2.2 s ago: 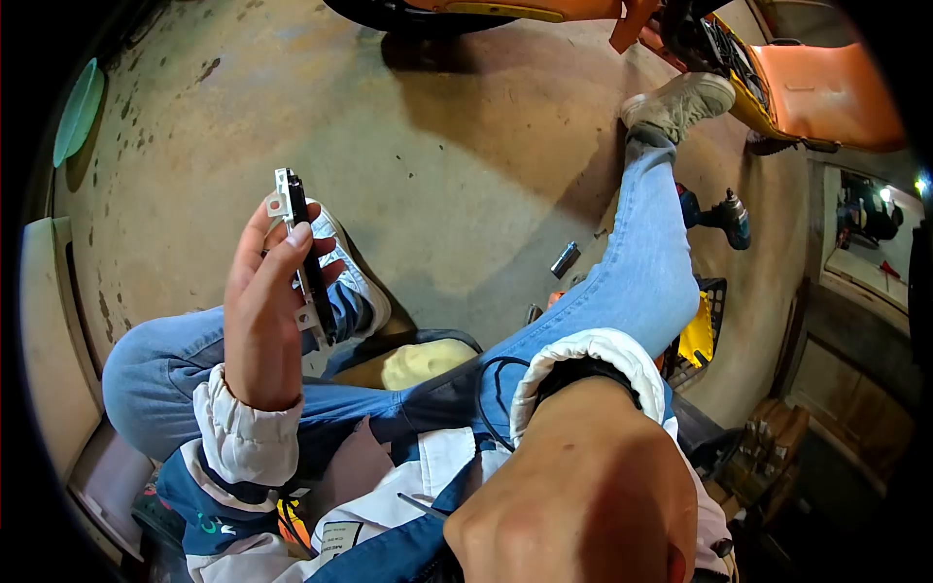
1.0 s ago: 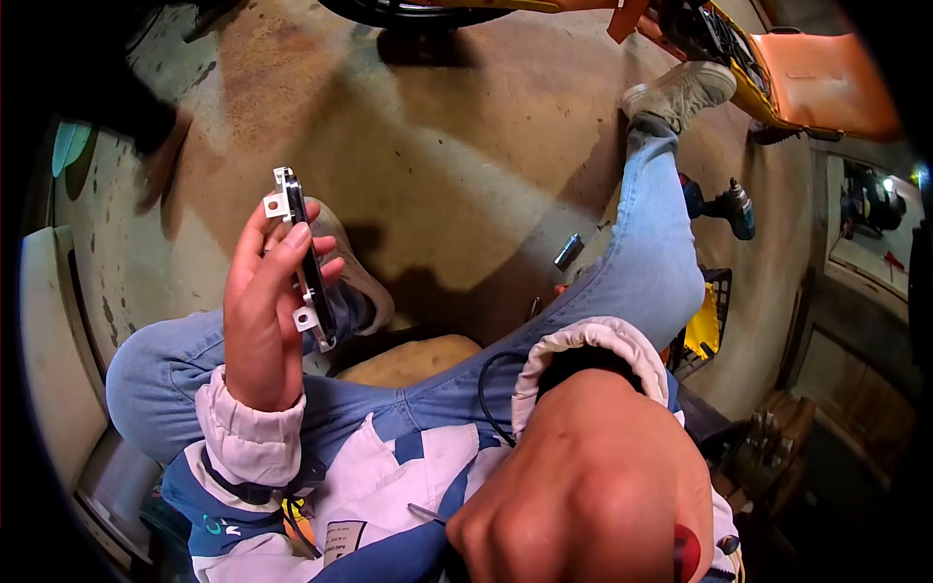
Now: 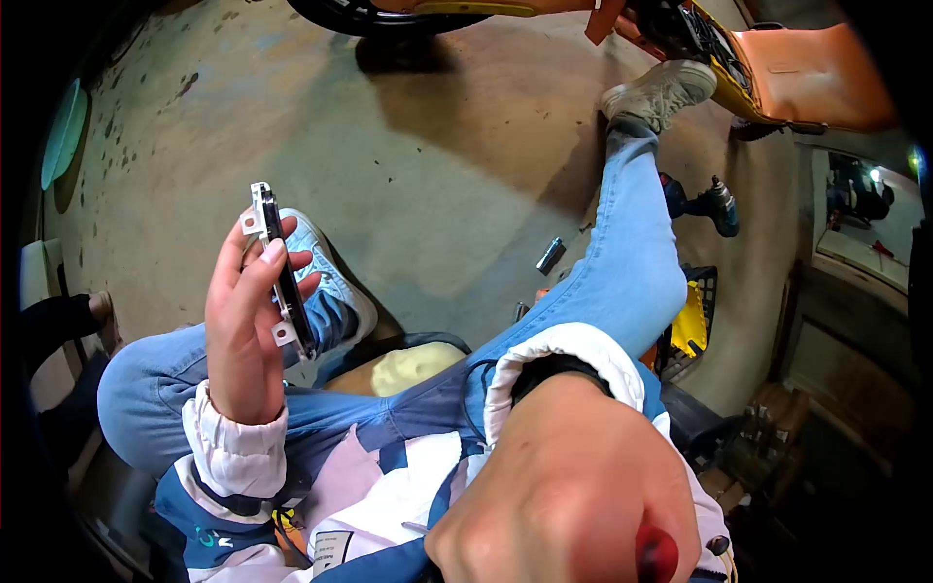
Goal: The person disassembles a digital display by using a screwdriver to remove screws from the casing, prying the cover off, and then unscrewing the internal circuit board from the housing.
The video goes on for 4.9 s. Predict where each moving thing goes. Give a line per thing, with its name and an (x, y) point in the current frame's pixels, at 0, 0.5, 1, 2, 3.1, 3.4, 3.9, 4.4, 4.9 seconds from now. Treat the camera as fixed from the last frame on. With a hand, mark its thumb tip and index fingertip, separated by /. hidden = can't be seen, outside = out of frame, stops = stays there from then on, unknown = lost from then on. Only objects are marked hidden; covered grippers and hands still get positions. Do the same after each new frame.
left hand: (266, 236)/(278, 210) (267, 238)/(277, 210) (268, 237)/(279, 209) (272, 236)/(283, 209) (243, 224)/(277, 204) (205, 229)/(262, 196) (195, 234)/(247, 196) (193, 234)/(241, 197) (179, 237)/(211, 197)
right hand: outside outside/(614, 551) outside/(591, 556) (431, 554)/(455, 544) outside (629, 478)/(563, 226) (596, 98)/(550, 98) (530, 124)/(483, 128) (496, 137)/(451, 170)

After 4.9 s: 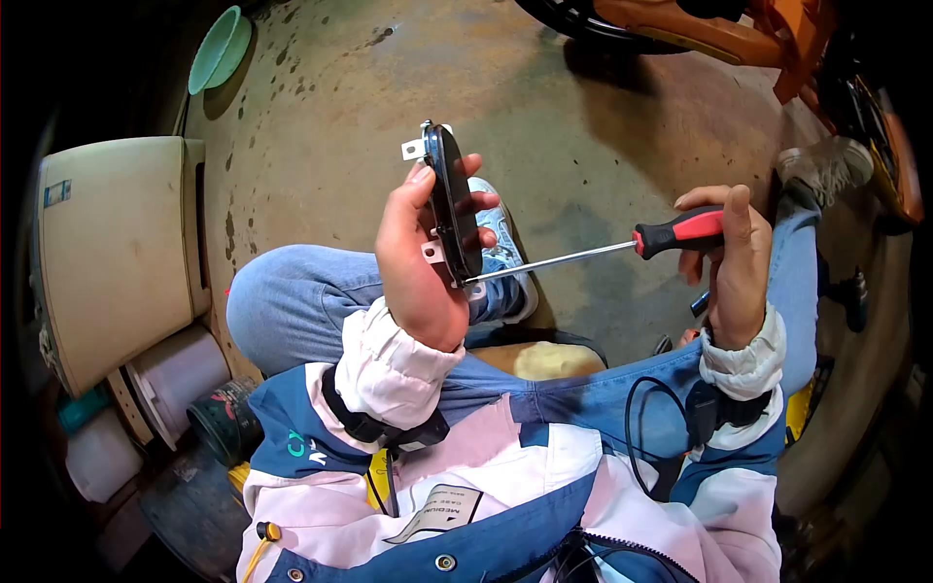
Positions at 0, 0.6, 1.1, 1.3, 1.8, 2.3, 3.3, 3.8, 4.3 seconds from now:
right hand: (737, 190)/(685, 201) (721, 207)/(693, 183) (714, 234)/(699, 200) (713, 234)/(703, 193) (719, 237)/(710, 191) (728, 232)/(708, 194) (717, 236)/(705, 199) (716, 240)/(705, 192) (716, 257)/(712, 198)

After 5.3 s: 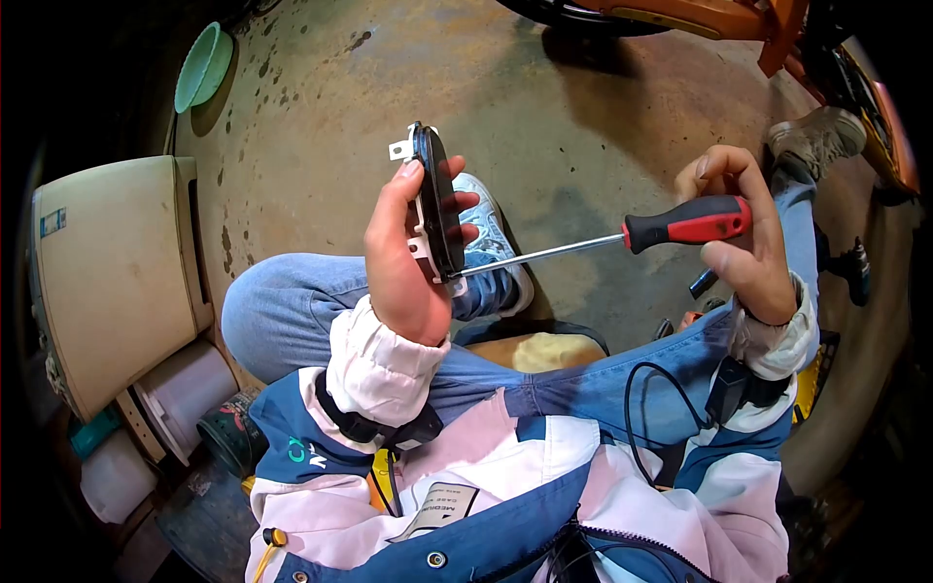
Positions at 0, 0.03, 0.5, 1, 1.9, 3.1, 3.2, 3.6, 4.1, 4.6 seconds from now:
right hand: (714, 235)/(693, 161) (719, 233)/(696, 158) (710, 247)/(689, 161) (714, 233)/(692, 161) (718, 193)/(688, 147) (743, 224)/(719, 153) (755, 218)/(730, 151) (779, 188)/(735, 142) (553, 313)/(578, 296) (553, 326)/(568, 305)

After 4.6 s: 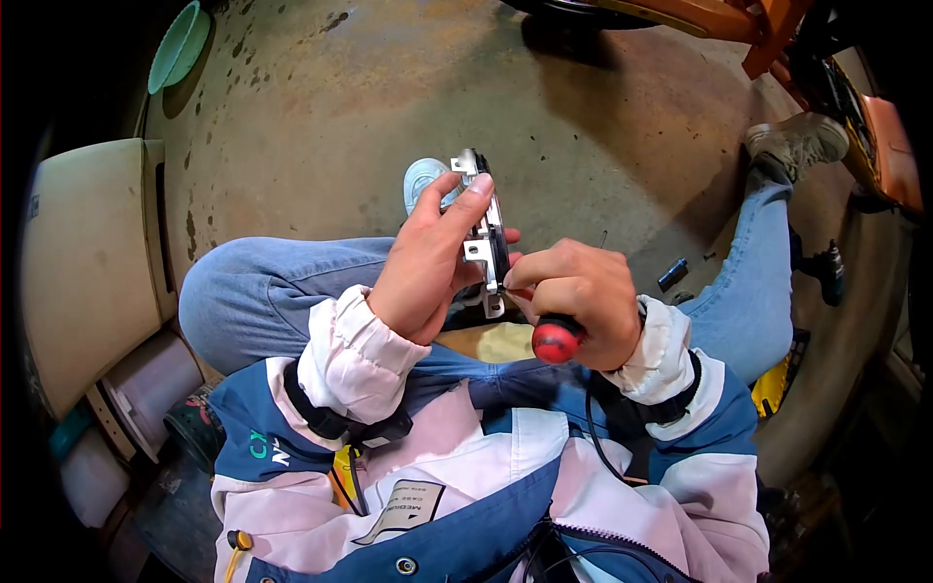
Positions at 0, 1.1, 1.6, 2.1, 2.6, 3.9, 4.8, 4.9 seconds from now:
small metal screw: hidden hidden hidden hidden hidden (487, 238) (444, 210) (441, 212)
left hand: (476, 176)/(488, 185) (449, 166)/(467, 160) (454, 167)/(469, 163) (425, 163)/(461, 155) (399, 145)/(462, 125) (403, 148)/(454, 122) (376, 144)/(395, 107) (372, 139)/(392, 106)
right hand: (520, 316)/(537, 295) (585, 138)/(598, 134) (577, 137)/(590, 133) (682, 81)/(653, 96) (768, 138)/(747, 120) (728, 153)/(705, 131) (676, 176)/(659, 164) (674, 176)/(664, 150)

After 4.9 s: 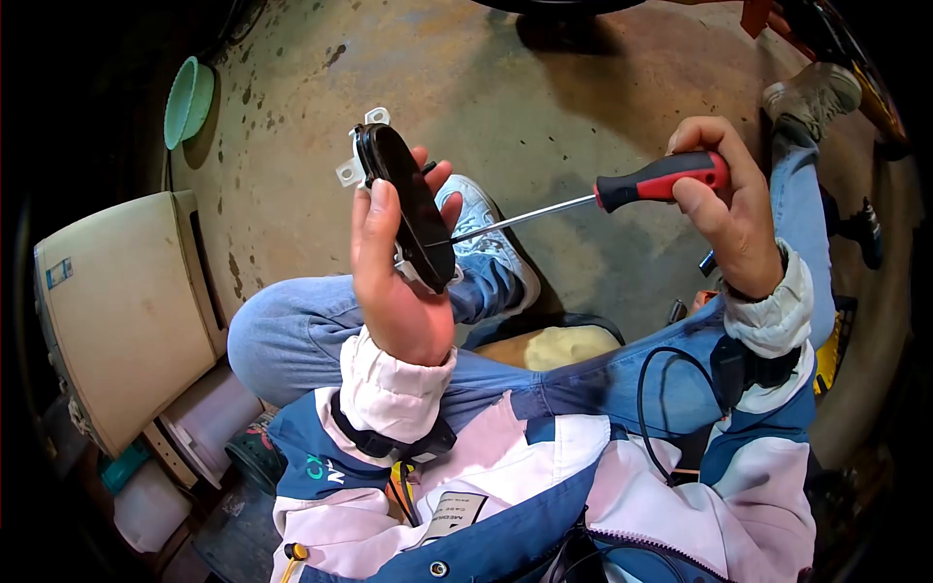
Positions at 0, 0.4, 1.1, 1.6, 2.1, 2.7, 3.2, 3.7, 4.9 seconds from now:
left hand: (369, 185)/(388, 145) (385, 184)/(406, 152) (392, 186)/(410, 153) unknown
right hand: (679, 166)/(667, 139) (682, 171)/(669, 139) (681, 191)/(676, 129) (675, 184)/(673, 122) (674, 194)/(675, 126) (682, 191)/(673, 137) (677, 199)/(667, 138) (686, 195)/(679, 133) (687, 196)/(675, 137)

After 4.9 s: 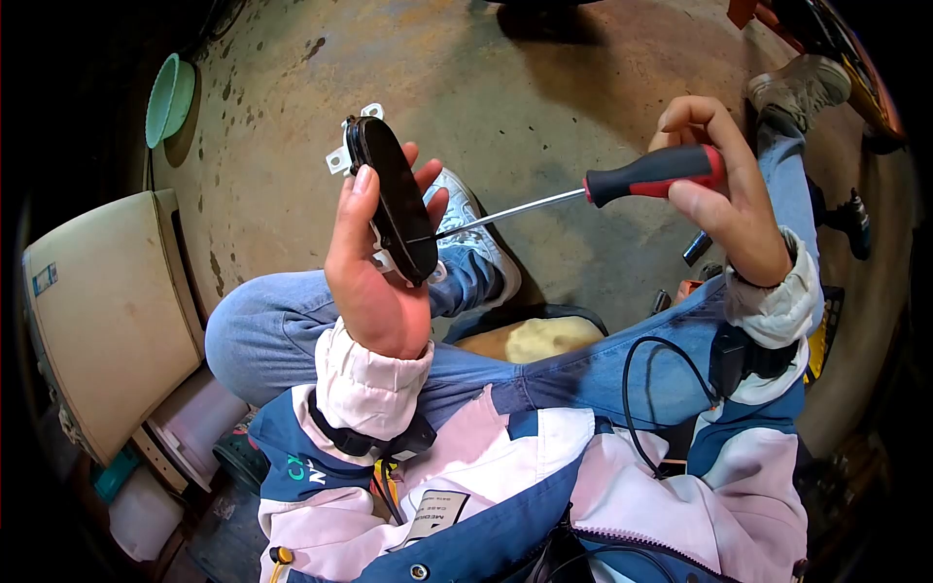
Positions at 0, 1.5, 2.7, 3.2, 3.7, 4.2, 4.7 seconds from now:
small metal screw: hidden (438, 234) (478, 195) (565, 119) (549, 121) (561, 135) (553, 122)
right hand: (671, 181)/(658, 121) (684, 176)/(661, 115) (695, 154)/(684, 119) (654, 114)/(652, 105) (644, 125)/(640, 116) (644, 132)/(643, 127) (642, 123)/(641, 114)

